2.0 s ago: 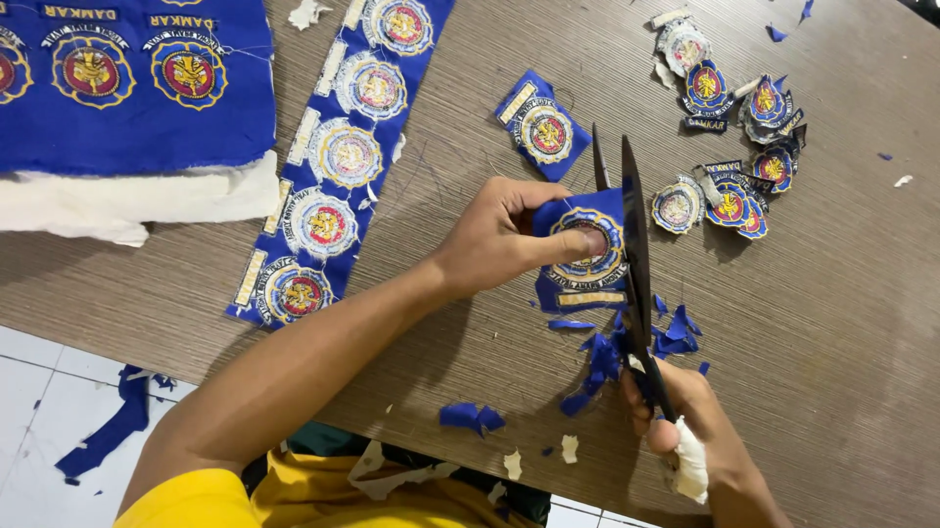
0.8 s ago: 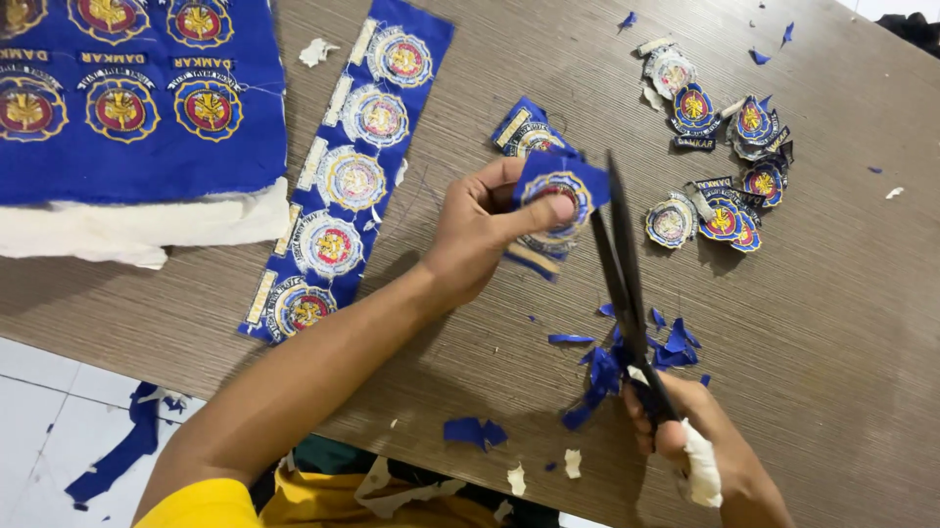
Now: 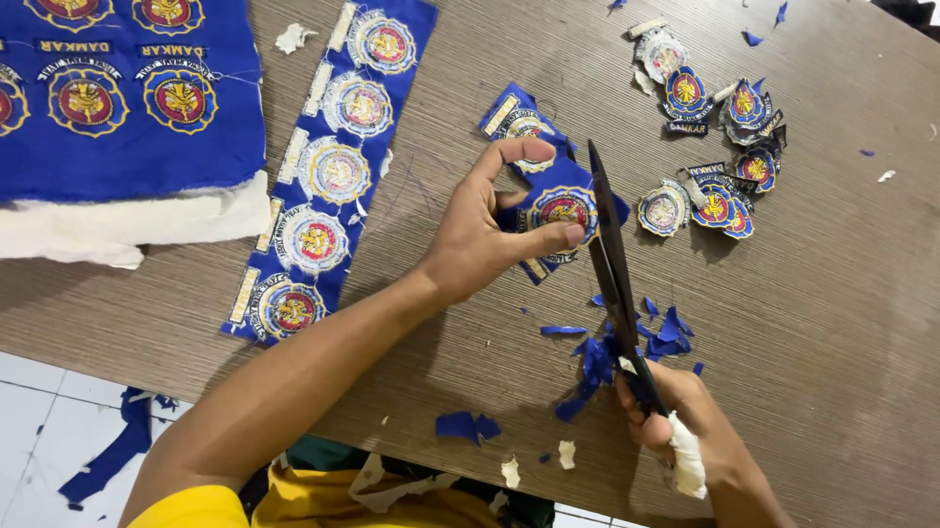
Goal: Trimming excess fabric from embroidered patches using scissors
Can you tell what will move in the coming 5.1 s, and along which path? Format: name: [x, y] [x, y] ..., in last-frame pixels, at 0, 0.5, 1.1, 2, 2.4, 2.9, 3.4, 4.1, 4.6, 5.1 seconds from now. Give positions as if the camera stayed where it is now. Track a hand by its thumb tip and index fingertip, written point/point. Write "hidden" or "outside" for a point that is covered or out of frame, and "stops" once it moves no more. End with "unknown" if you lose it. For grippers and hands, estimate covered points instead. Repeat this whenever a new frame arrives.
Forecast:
embroidered patch on blue fabric: [562, 216] [561, 217] [564, 245] [563, 244] [568, 243] [558, 236] [552, 229] [544, 230] [541, 231] [568, 255]
left hand: [581, 233]/[553, 158] [578, 232]/[550, 159] [584, 246]/[571, 195] [584, 252]/[570, 189] [584, 249]/[572, 201] [580, 239]/[579, 233] [573, 236]/[578, 226] [571, 234]/[573, 232] [564, 228]/[570, 229] [586, 254]/[594, 248]
right hand: [661, 426]/[634, 416] [653, 422]/[635, 418] [654, 431]/[637, 416] [660, 436]/[640, 420] [648, 426]/[636, 418] [649, 429]/[643, 417] [641, 426]/[641, 422] [641, 431]/[637, 419] [639, 434]/[645, 420] [651, 434]/[631, 418]

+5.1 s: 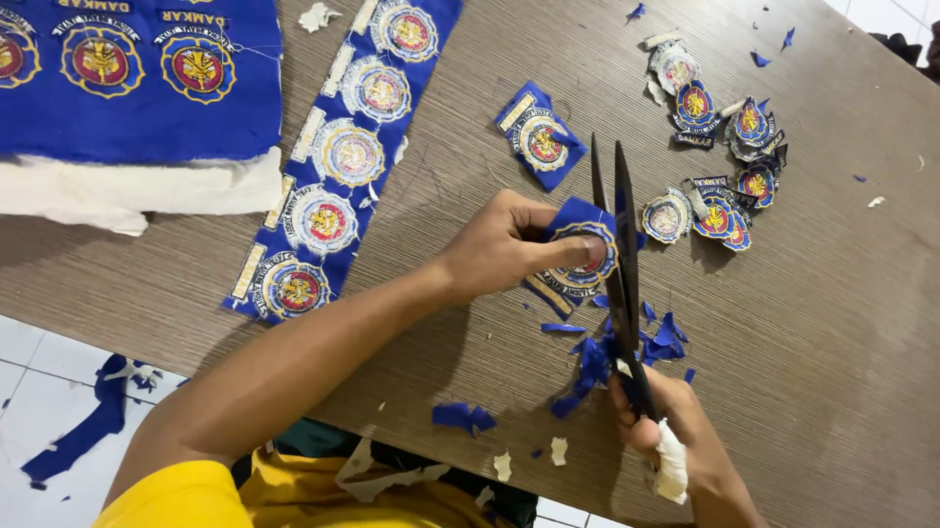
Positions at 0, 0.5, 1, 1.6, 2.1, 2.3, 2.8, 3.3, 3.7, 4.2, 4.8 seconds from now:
embroidered patch on blue fabric: [579, 254] [566, 251] [571, 252] [557, 257] [553, 262] [553, 262] [552, 261] [557, 257] [579, 261] [572, 266] [572, 265]
left hand: [598, 253]/[605, 248] [589, 249]/[548, 265] [595, 249]/[567, 264] [582, 263]/[532, 268] [575, 269]/[540, 277] [576, 266]/[545, 275] [577, 266]/[536, 275] [580, 262]/[534, 262] [601, 248]/[570, 275] [603, 256]/[548, 271] [599, 256]/[568, 275]
right hand: [650, 432]/[627, 419] [637, 428]/[630, 420] [649, 431]/[624, 418] [650, 448]/[632, 431] [654, 454]/[634, 435] [642, 446]/[635, 434] [653, 454]/[633, 432] [643, 444]/[636, 432] [639, 439]/[631, 425] [649, 451]/[639, 428] [630, 431]/[637, 425]

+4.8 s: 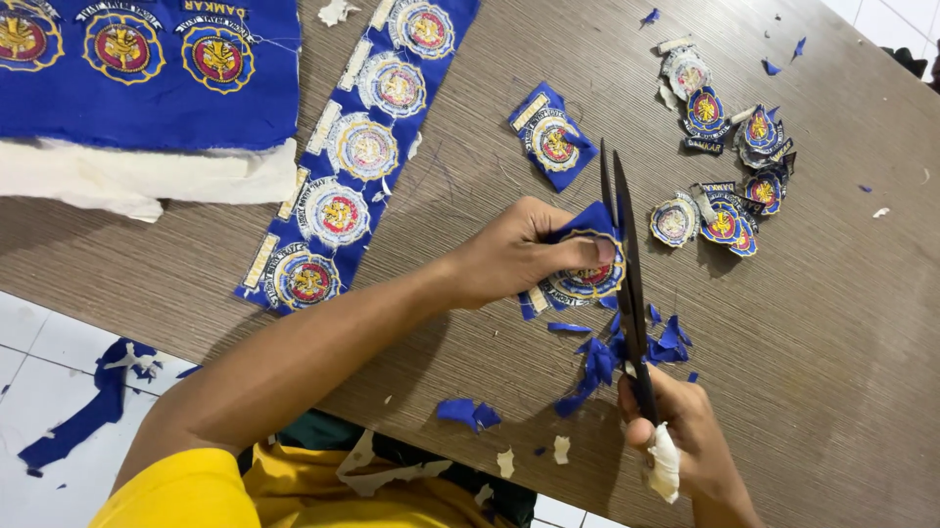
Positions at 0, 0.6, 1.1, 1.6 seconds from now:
large black scissors with white-wrapped handle: [634, 334] [676, 309] [651, 344] [619, 442]
embroidered patch on blue fabric: [583, 263] [597, 255] [566, 226] [584, 241]
left hand: [611, 254]/[579, 273] [614, 274]/[616, 251] [587, 244]/[579, 220] [599, 268]/[589, 266]
right hand: [635, 429]/[641, 425] [675, 394]/[649, 396] [644, 435]/[620, 417] outside/[591, 516]

